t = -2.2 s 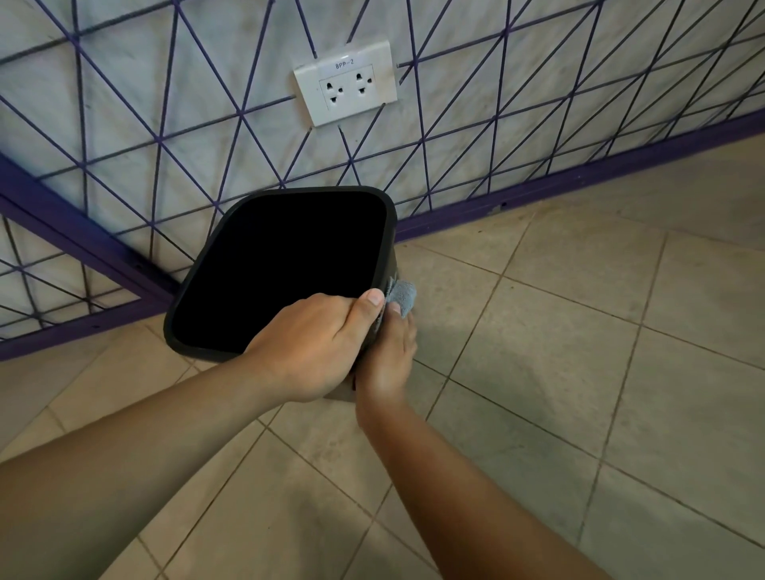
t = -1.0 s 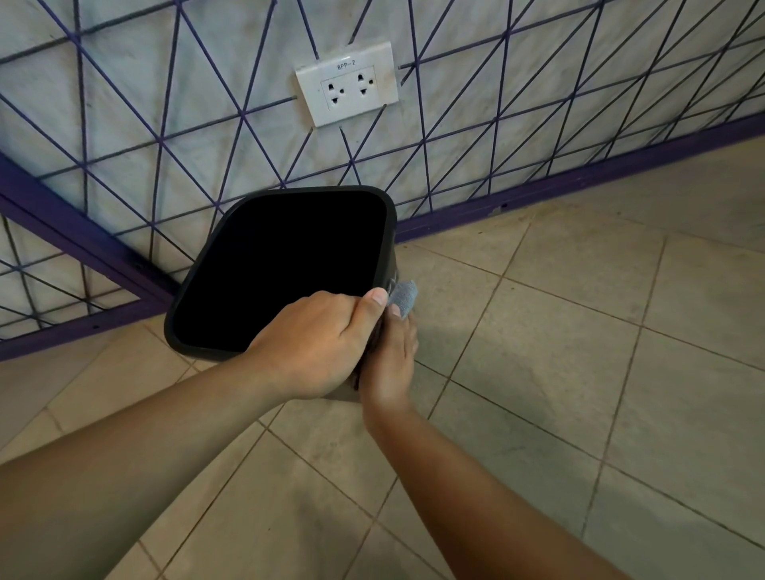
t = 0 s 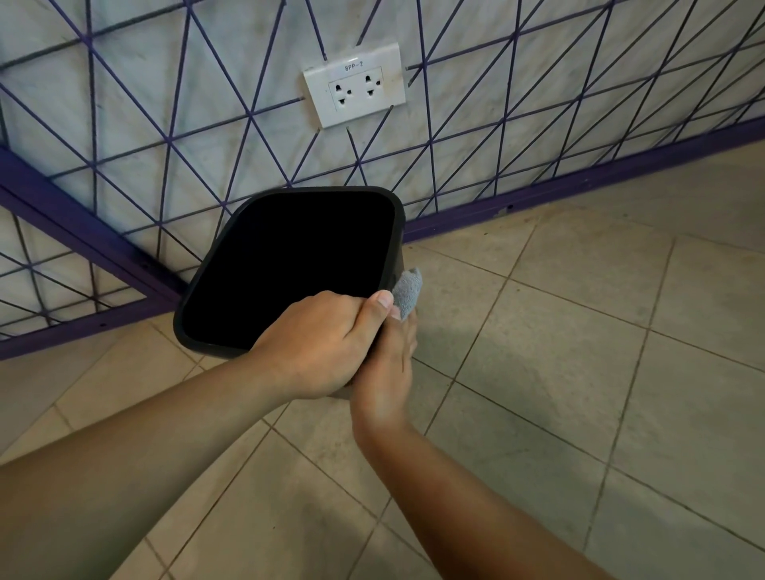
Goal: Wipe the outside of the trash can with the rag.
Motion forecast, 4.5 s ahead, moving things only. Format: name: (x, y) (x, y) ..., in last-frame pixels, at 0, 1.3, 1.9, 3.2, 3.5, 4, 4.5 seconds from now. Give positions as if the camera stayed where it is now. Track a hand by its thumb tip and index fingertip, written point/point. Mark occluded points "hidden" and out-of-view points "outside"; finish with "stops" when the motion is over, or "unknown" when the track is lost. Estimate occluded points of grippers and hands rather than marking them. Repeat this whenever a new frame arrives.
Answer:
black trash can: (298, 273) (298, 269) (307, 276) (317, 288) stops
gray rag: (406, 297) (400, 302) (423, 338) (433, 329) (428, 335) (437, 325) (431, 338)
left hand: (387, 286)/(385, 339) (376, 280)/(352, 334) (392, 298)/(374, 315) (389, 329)/(399, 332) stops
right hand: (387, 303)/(378, 286) (393, 307)/(394, 288) (421, 349)/(417, 339) (424, 325)/(419, 327) (414, 329)/(415, 330) (426, 321)/(411, 323) (418, 334)/(416, 326)

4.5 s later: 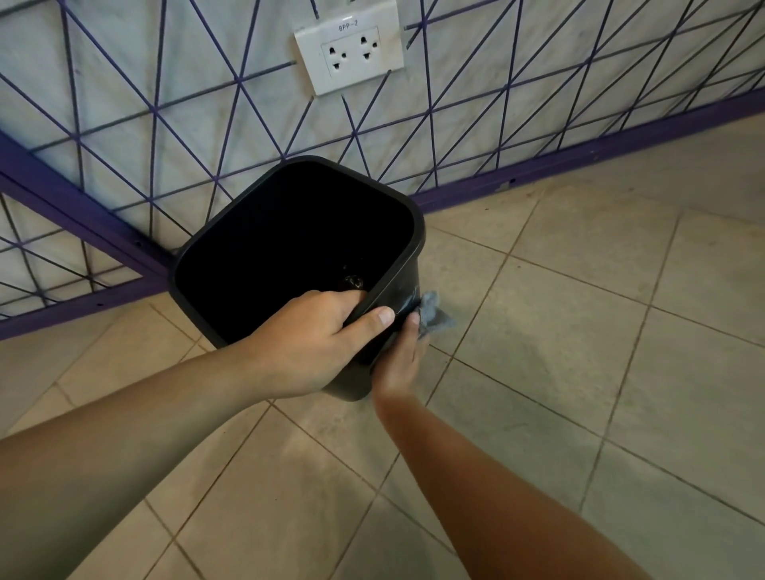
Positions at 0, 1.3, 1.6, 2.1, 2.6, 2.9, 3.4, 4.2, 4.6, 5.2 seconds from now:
gray rag: (430, 316) (433, 314) (431, 315) (442, 315) (431, 322) (432, 318) (429, 316) (437, 246) (428, 248) (424, 251)
left hand: (389, 306)/(393, 311) (388, 304)/(393, 313) (388, 304)/(393, 314) (389, 303)/(392, 313) (389, 302)/(390, 318) (389, 301)/(390, 316) (388, 302)/(388, 319) (389, 285)/(393, 314) (389, 281)/(388, 321) (389, 279)/(403, 295)
right hand: (416, 311)/(415, 304) (417, 316)/(406, 303) (408, 310)/(400, 303) (421, 308)/(404, 305) (411, 321)/(393, 312) (413, 319)/(396, 308) (405, 320)/(389, 306) (437, 247)/(417, 248) (438, 254)/(414, 257) (427, 257)/(421, 251)

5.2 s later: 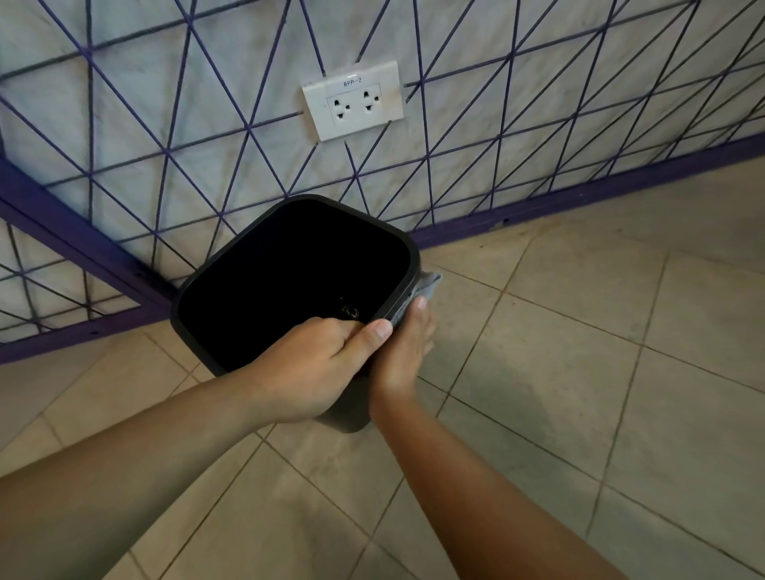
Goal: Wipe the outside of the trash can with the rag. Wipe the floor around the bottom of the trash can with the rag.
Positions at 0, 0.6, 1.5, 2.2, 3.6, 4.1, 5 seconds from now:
black trash can: (307, 299) (307, 300) (305, 299) (306, 297) (309, 297) (337, 253) (353, 239)
gray rag: (421, 289) (422, 300) (423, 297) (428, 276) (429, 290) (480, 261) (562, 234)
left hand: (386, 320)/(399, 334) (387, 318)/(391, 352) (386, 316)/(391, 353) (388, 308)/(390, 343) (391, 303)/(377, 345) (427, 196)/(416, 236) (567, 148)/(600, 169)
right hand: (423, 296)/(417, 288) (418, 306)/(421, 298) (409, 306)/(414, 293) (424, 284)/(415, 274) (442, 286)/(429, 290) (494, 245)/(472, 242) (556, 222)/(521, 167)

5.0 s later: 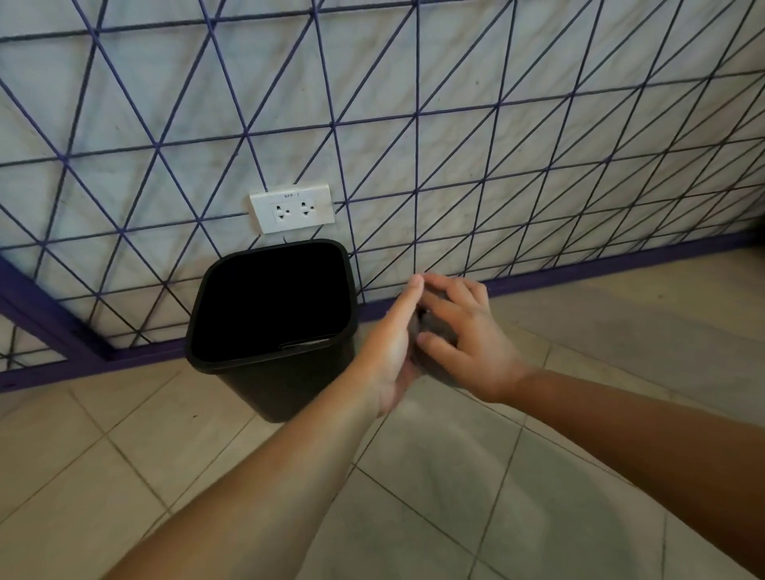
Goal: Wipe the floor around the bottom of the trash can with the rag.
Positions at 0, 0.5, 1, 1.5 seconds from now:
gray rag: (426, 340) (445, 349) (433, 336) (428, 347)
left hand: (423, 281)/(454, 294) (431, 328)/(440, 313) (425, 340)/(399, 310) (409, 355)/(404, 333)
right hand: (418, 331)/(404, 283) (460, 328)/(450, 327) (458, 329)/(460, 316) (456, 351)/(459, 335)

